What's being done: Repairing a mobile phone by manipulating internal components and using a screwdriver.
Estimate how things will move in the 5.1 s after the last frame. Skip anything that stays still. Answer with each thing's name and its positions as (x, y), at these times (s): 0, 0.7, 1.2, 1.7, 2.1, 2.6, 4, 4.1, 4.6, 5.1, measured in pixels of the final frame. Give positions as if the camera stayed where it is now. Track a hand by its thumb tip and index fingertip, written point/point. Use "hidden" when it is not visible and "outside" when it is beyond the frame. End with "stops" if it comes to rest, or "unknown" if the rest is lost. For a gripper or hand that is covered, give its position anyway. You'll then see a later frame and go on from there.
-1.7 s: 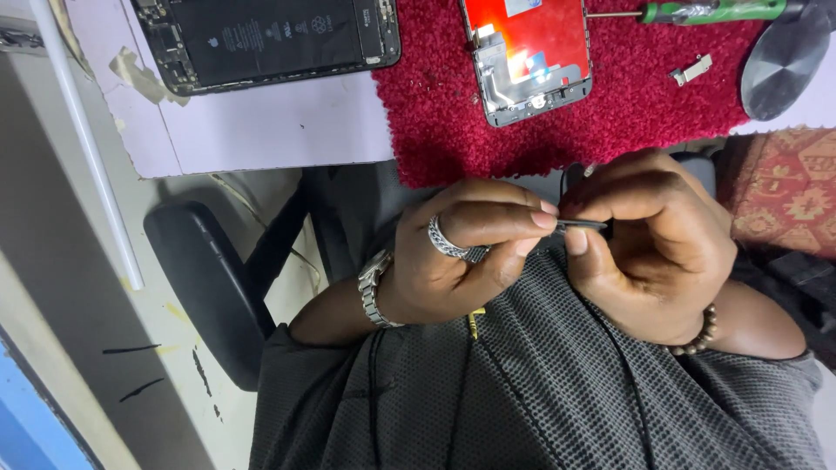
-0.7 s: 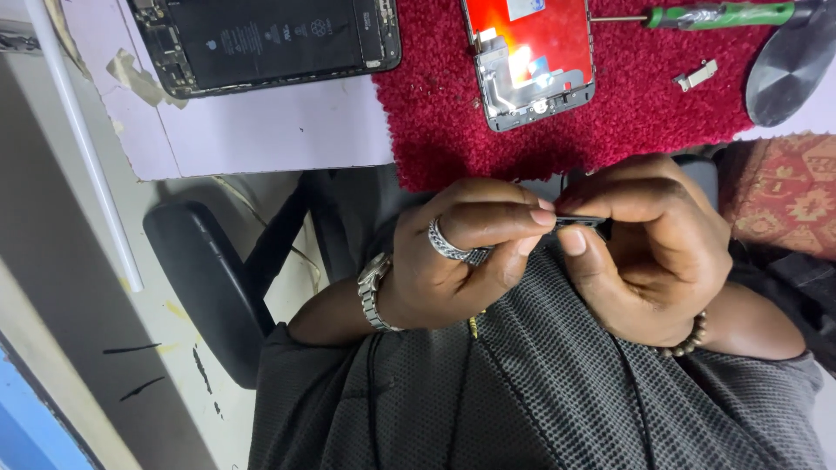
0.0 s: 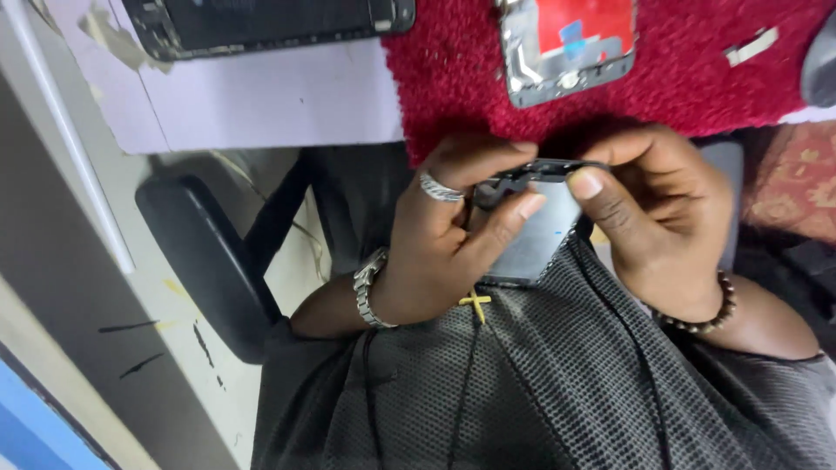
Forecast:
phone screen assembly with silver back: (538, 225) (593, 224) (591, 208) (589, 194) (539, 216) (505, 200) (565, 221) (569, 222) (544, 215) (529, 255)
left hand: (541, 206)/(532, 157) (401, 142)/(404, 150) (342, 166)/(343, 160) (325, 188)/(331, 183) (321, 193)/(321, 182) (338, 189)/(360, 165) (571, 238)/(555, 207) (571, 238)/(557, 207) (542, 225)/(548, 189) (519, 189)/(534, 183)
right hand: (579, 175)/(592, 172) (671, 181)/(678, 167) unknown

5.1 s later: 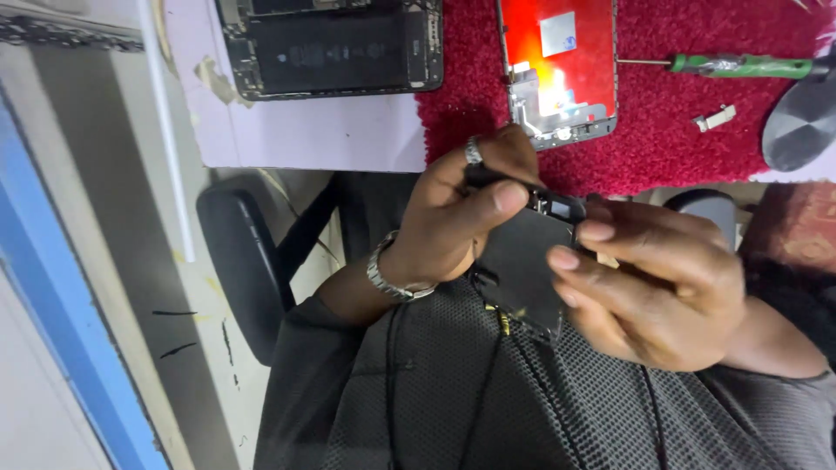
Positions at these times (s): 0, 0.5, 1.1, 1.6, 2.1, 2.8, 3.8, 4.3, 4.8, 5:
phone screen assembly with silver back: (526, 255) (542, 236) (532, 234) (527, 230) (535, 221) (532, 214) (516, 219) (512, 219) stops
left hand: (518, 194)/(532, 192) (535, 207)/(545, 181) (528, 181)/(537, 159) (516, 183)/(535, 154) (536, 194)/(530, 146) (521, 164)/(533, 148) (512, 162)/(526, 151) (497, 166)/(529, 155) (500, 159)/(525, 151) (501, 157)/(523, 148)
right hand: (574, 289)/(573, 257) (596, 236)/(606, 210) (569, 188)/(591, 170) (569, 183)/(590, 162) (570, 177)/(593, 159) (563, 187)/(585, 167) (557, 215)/(542, 192) (548, 213)/(541, 189) (562, 223)/(557, 180) (558, 222)/(561, 178)

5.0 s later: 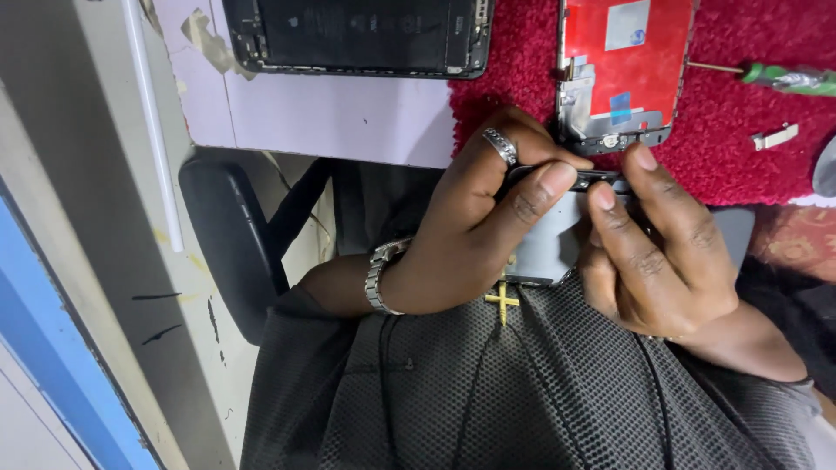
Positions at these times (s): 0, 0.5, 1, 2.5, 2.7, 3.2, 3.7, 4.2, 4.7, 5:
phone screen assembly with silver back: (551, 232) (552, 234) (555, 240) (576, 251) (577, 249) (575, 248) (559, 238) (547, 269) (531, 275) (537, 282)
left hand: (560, 176)/(580, 162) (555, 180)/(579, 164) (564, 199)/(582, 175) (578, 204)/(598, 186) (578, 203)/(597, 183) (589, 206)/(605, 172) (479, 174)/(505, 121) (575, 223)/(611, 146) (557, 227)/(584, 162) (559, 229)/(584, 159)
right hand: (601, 242)/(611, 195) (590, 232)/(600, 192) (596, 241)/(593, 199) (629, 224)/(651, 206) (617, 220)/(653, 198) (617, 214)/(680, 150) (614, 208)/(668, 146) (594, 230)/(651, 170) (569, 239)/(624, 184) (591, 242)/(627, 188)

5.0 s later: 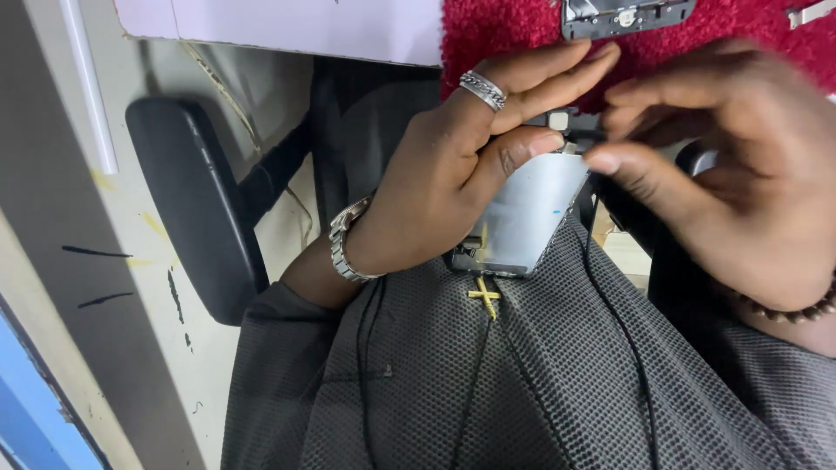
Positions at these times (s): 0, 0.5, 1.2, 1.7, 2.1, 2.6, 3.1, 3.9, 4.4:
phone screen assembly with silver back: (529, 202) (528, 195) (526, 189) (522, 193) (527, 196) (534, 200) (538, 206) (543, 209) (543, 213)
left hand: (553, 132)/(579, 45) (548, 122)/(560, 22) (526, 126)/(554, 24) (527, 126)/(578, 44) (535, 144)/(567, 32) (541, 151)/(572, 42) (543, 153)/(578, 53) (543, 166)/(594, 66) (544, 174)/(586, 75)
right hand: (588, 161)/(628, 91) (565, 132)/(584, 79) (598, 148)/(623, 116) (584, 153)/(624, 129) (580, 157)/(614, 135) (572, 172)/(604, 150) (569, 179)/(592, 155) (569, 181)/(595, 163) (574, 187)/(603, 162)

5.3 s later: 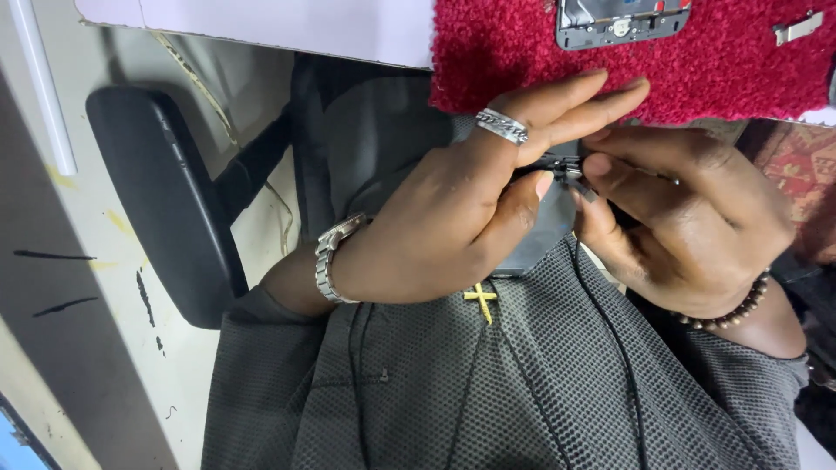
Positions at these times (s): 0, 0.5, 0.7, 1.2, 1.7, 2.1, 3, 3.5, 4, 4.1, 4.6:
phone screen assembly with silver back: (547, 219) (552, 223) (554, 221) (557, 211) (557, 219) (562, 213) (563, 196) (578, 189) (560, 235) (561, 239) (562, 191)
left hand: (548, 178)/(598, 85) (566, 179)/(592, 86) (569, 174)/(594, 95) (564, 160)/(611, 139) (577, 176)/(610, 155) (554, 185)/(580, 175) (562, 224)/(596, 192) (556, 216)/(585, 194) (560, 261)/(551, 179) (559, 266)/(565, 203) (563, 202)/(554, 134)
right hand: (578, 201)/(600, 177) (577, 199)/(600, 183) (572, 197)/(599, 175) (592, 188)/(606, 176) (596, 177)/(607, 172) (599, 188)/(623, 153) (590, 210)/(621, 180) (578, 203)/(630, 179) (589, 252)/(684, 226) (591, 256)/(685, 235) (595, 197)/(642, 173)

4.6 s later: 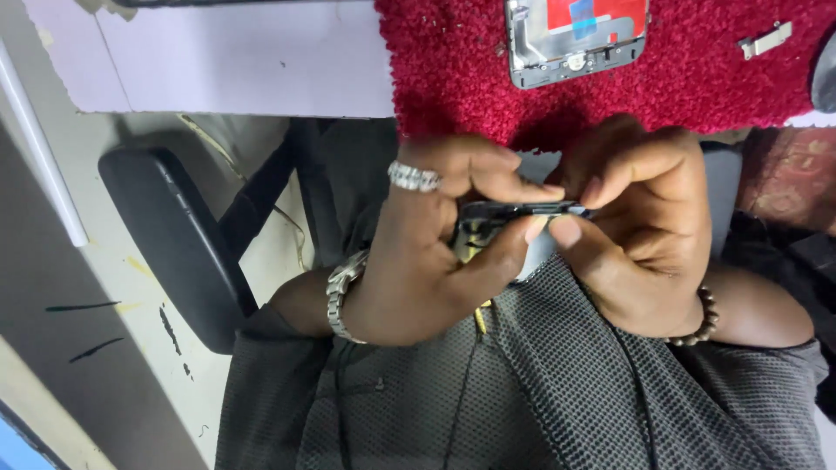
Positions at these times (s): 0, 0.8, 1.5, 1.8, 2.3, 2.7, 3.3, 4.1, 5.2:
phone screen assembly with silver back: (525, 219) (530, 205) (529, 203) (533, 201) (532, 204) (533, 206) (535, 215) (474, 178) (464, 177)
left hand: (527, 230)/(507, 168) (549, 215)/(520, 146) (557, 213)/(535, 147) (559, 216)/(531, 147) (558, 215)/(532, 145) (555, 218)/(530, 152) (560, 223)/(542, 161) (470, 102)/(444, 62) (445, 115)/(440, 29)
right hand: (560, 222)/(604, 196) (591, 193)/(605, 179) (598, 195)/(610, 179) (593, 191)/(609, 180) (591, 195)/(608, 179) (591, 197)/(607, 184) (590, 202)/(611, 194) (596, 218)/(656, 127) (519, 118)/(536, 61)

